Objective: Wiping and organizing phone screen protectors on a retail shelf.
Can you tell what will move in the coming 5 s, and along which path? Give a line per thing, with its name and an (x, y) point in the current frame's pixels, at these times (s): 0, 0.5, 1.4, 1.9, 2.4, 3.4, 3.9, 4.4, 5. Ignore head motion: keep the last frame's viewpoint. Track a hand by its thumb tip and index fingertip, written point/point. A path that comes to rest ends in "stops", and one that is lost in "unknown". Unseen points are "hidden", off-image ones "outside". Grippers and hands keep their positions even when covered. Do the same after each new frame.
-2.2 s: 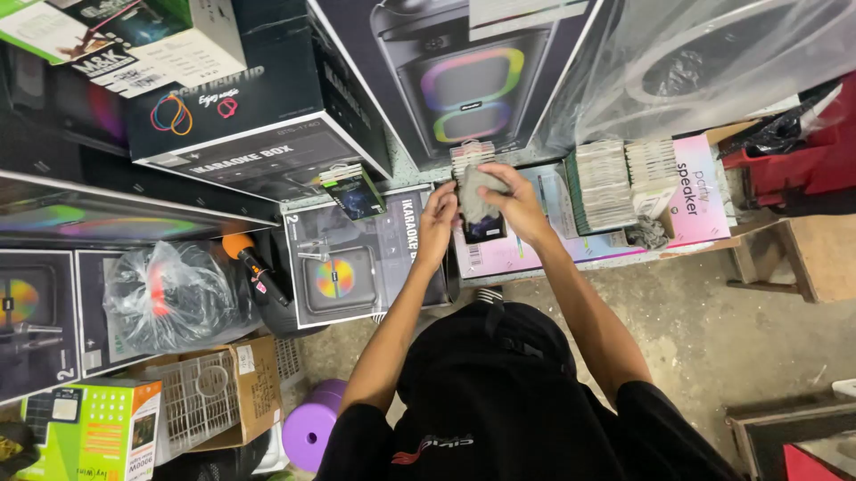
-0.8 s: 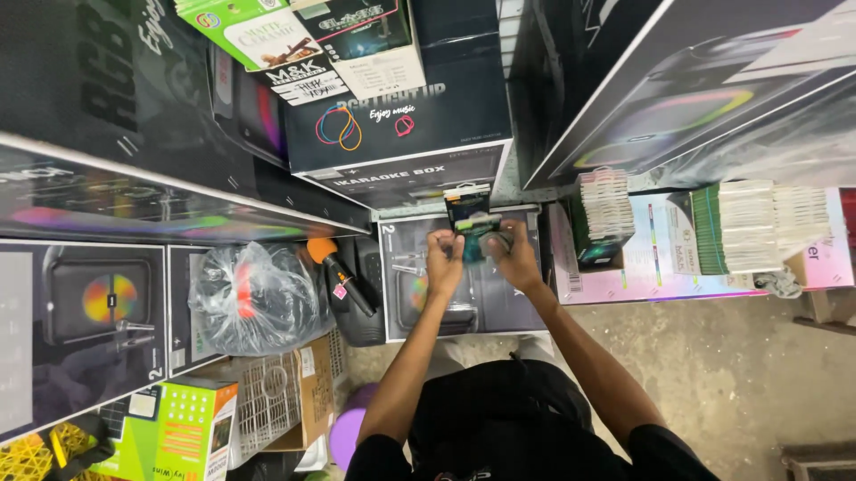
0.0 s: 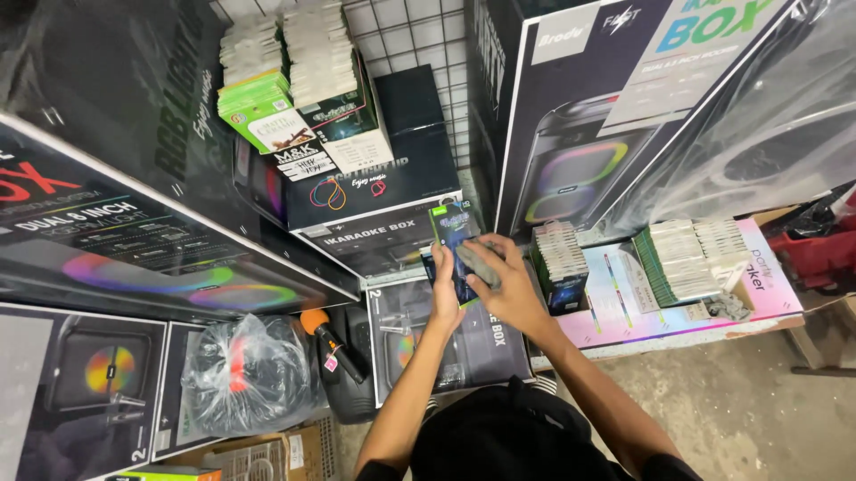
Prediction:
gray wiping cloth: (479, 265) (492, 248) (475, 234) (485, 242) (471, 272) (484, 293) (512, 275) (472, 316) (492, 261)
black and green screen protector pack: (457, 249) (456, 256) (469, 276) (466, 273) (462, 271) (466, 263) (457, 269) (455, 270) (494, 301)
left hand: (442, 249)/(451, 233) (426, 252)/(448, 235) (437, 269)/(473, 257) (430, 268)/(453, 248) (430, 272)/(449, 249) (439, 267)/(450, 246) (449, 272)/(440, 250) (441, 280)/(439, 249) (458, 284)/(472, 256)
right hand: (469, 282)/(465, 246) (482, 260)/(486, 225) (479, 254)/(470, 222) (489, 260)/(480, 231) (463, 286)/(465, 260) (479, 304)/(479, 277) (504, 282)/(503, 259) (470, 332)/(464, 301) (486, 268)/(479, 241)

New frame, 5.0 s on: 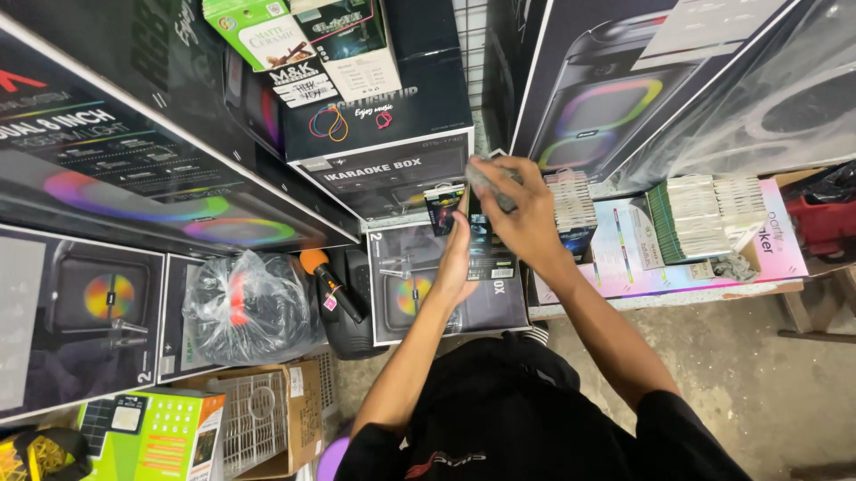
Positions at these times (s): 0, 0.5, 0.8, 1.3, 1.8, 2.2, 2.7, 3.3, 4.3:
gray wiping cloth: (490, 184) (469, 218) (507, 192) (540, 195) (583, 212) (618, 236) (641, 195) (638, 211) (632, 192)
black and green screen protector pack: (490, 230) (479, 215) (476, 212) (505, 205) (544, 195) (566, 190) (627, 221) (597, 224) (586, 237)
left hand: (453, 210)/(471, 183) (432, 211)/(466, 196) (446, 202)/(455, 177) (479, 198)/(487, 173) (522, 194)/(531, 170) (553, 192)/(580, 176) (647, 218)/(613, 188) (610, 236)/(598, 214) (567, 240)/(563, 220)
right hand: (483, 192)/(477, 161) (463, 226)/(456, 203) (498, 194)/(502, 173) (533, 198)/(536, 178) (575, 222)/(575, 200) (606, 245)/(603, 221) (636, 195)/(626, 180) (628, 206)/(628, 194) (615, 200)/(631, 171)

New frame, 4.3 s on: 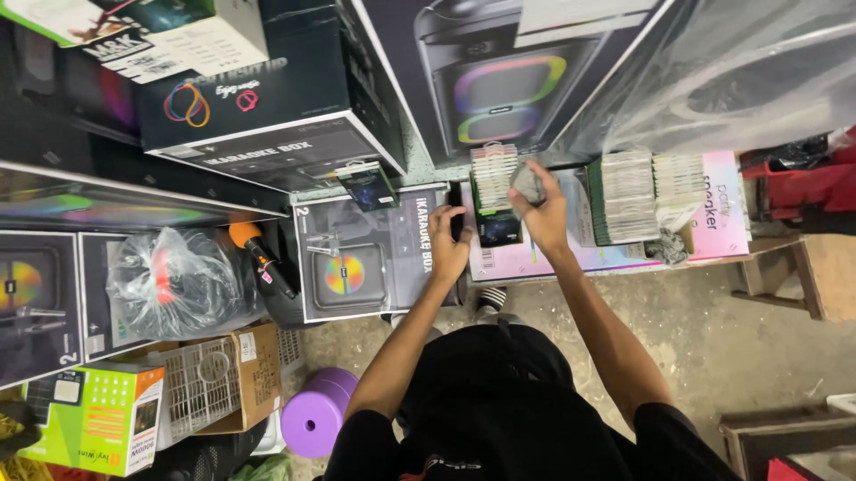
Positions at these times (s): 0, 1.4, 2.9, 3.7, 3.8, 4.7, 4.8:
gray wiping cloth: (527, 184) (383, 178) (315, 185) (341, 169) (336, 175) (304, 212) (316, 214)
black and green screen protector pack: (368, 187) (392, 195) (381, 172) (387, 167) (381, 167) (347, 160) (348, 162)
left hand: (468, 230)/(462, 210) (349, 190)/(341, 168) (281, 170)/(312, 133) (280, 170)/(309, 132) (278, 167)/(305, 128) (243, 172)/(260, 132) (249, 171)/(262, 132)
right hand: (509, 192)/(526, 161) (380, 180)/(386, 163) (307, 190)/(298, 166) (334, 170)/(327, 145) (331, 178)/(323, 153) (306, 224)/(288, 203) (314, 218)/(300, 193)

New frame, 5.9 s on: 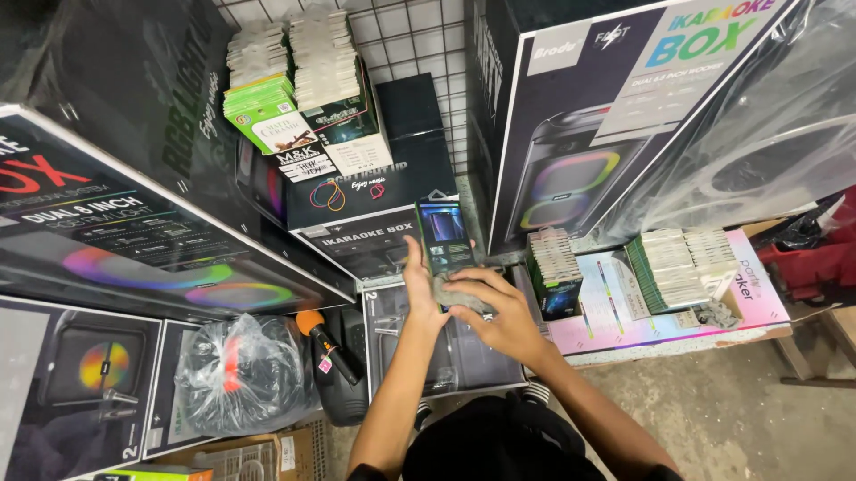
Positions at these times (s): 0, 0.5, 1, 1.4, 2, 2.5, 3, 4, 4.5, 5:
gray wiping cloth: (459, 297) (493, 224) (472, 245) (459, 264) (454, 283) (489, 249) (499, 253) (606, 267) (610, 262) (582, 248)
black and green screen protector pack: (448, 249) (479, 270) (464, 266) (460, 257) (457, 250) (479, 271) (490, 251) (579, 282) (576, 296) (570, 298)
left hand: (407, 237)/(452, 230) (442, 243)/(460, 219) (426, 244)/(446, 219) (425, 235)/(438, 212) (429, 233)/(443, 211) (452, 244)/(473, 230) (467, 229)/(478, 207) (576, 285)/(580, 266) (567, 285)/(546, 250) (541, 256)/(519, 237)
right hand: (454, 312)/(450, 287) (486, 231)/(483, 206) (470, 253)/(460, 231) (454, 272)/(446, 250) (451, 293)/(442, 268) (484, 259)/(477, 237) (486, 265)/(490, 234) (595, 271)/(602, 250) (603, 274)/(601, 253) (572, 254)/(570, 232)

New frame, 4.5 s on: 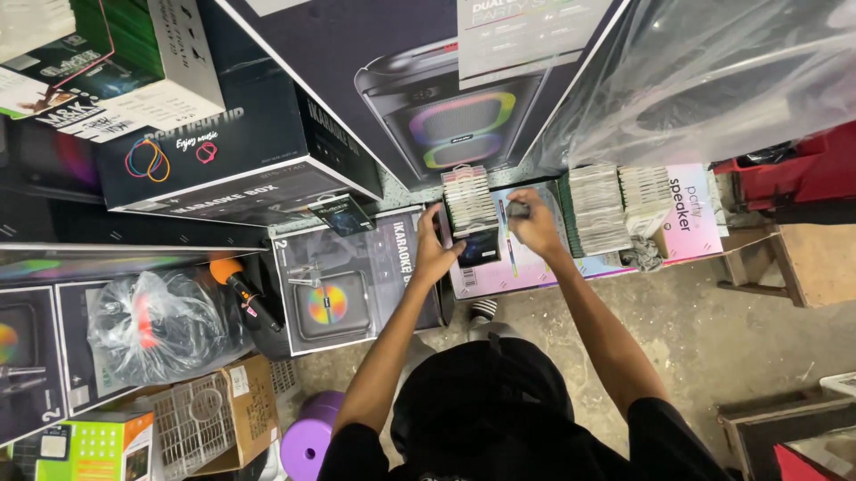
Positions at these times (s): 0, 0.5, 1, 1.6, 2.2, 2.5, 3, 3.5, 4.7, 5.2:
gray wiping cloth: (518, 210) (492, 192) (496, 212) (501, 237) (499, 261) (495, 260) (460, 205) (362, 230) (277, 217) (282, 203)
black and green screen protector pack: (342, 215) (342, 215) (342, 215) (342, 215) (342, 215) (342, 215) (342, 215) (338, 224) (313, 217) (316, 227)
stack of white-tabbed screen protector packs: (469, 203) (464, 206) (465, 210) (466, 215) (467, 217) (467, 215) (446, 216) stops
left hand: (463, 241)/(439, 203) (448, 201)/(429, 176) (452, 207)/(435, 178) (465, 232)/(440, 219) (464, 240)/(446, 216) (464, 237)/(445, 215) (409, 239)/(397, 219) (329, 243)/(298, 224) (253, 216)/(288, 191) (236, 227)/(311, 213)
right hand: (509, 223)/(510, 199) (478, 200)/(482, 171) (482, 205)/(485, 173) (485, 240)/(492, 221) (485, 238)/(489, 209) (484, 237)/(492, 206) (451, 214)/(460, 179) (356, 234)/(352, 211) (273, 235)/(254, 196) (278, 203)/(266, 178)

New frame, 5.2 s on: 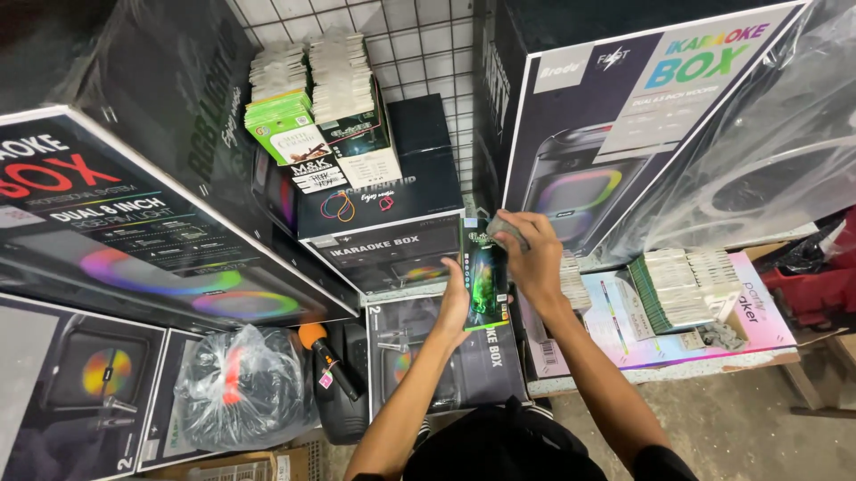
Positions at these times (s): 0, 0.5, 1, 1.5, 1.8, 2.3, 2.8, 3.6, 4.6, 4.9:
gray wiping cloth: (506, 231) (474, 248) (469, 255) (469, 271) (458, 284) (472, 280) (460, 290) (516, 247) (628, 263) (625, 269)
black and green screen protector pack: (486, 273) (477, 274) (478, 277) (454, 268) (455, 258) (440, 258) (455, 282) (503, 275) (585, 253) (597, 281)
left hand: (445, 257)/(493, 256) (429, 260)/(464, 238) (437, 266)/(476, 256) (426, 258)/(447, 237) (426, 253)/(451, 236) (422, 252)/(423, 224) (457, 268)/(450, 248) (479, 242)/(494, 232) (591, 250)/(566, 228) (596, 279)/(592, 252)
right hand: (499, 233)/(502, 210) (475, 254)/(468, 231) (461, 261)/(464, 239) (460, 278)/(465, 256) (454, 295)/(456, 271) (465, 288)/(464, 265) (457, 302)/(457, 276) (509, 251)/(513, 229) (612, 271)/(613, 241) (611, 271)/(618, 255)

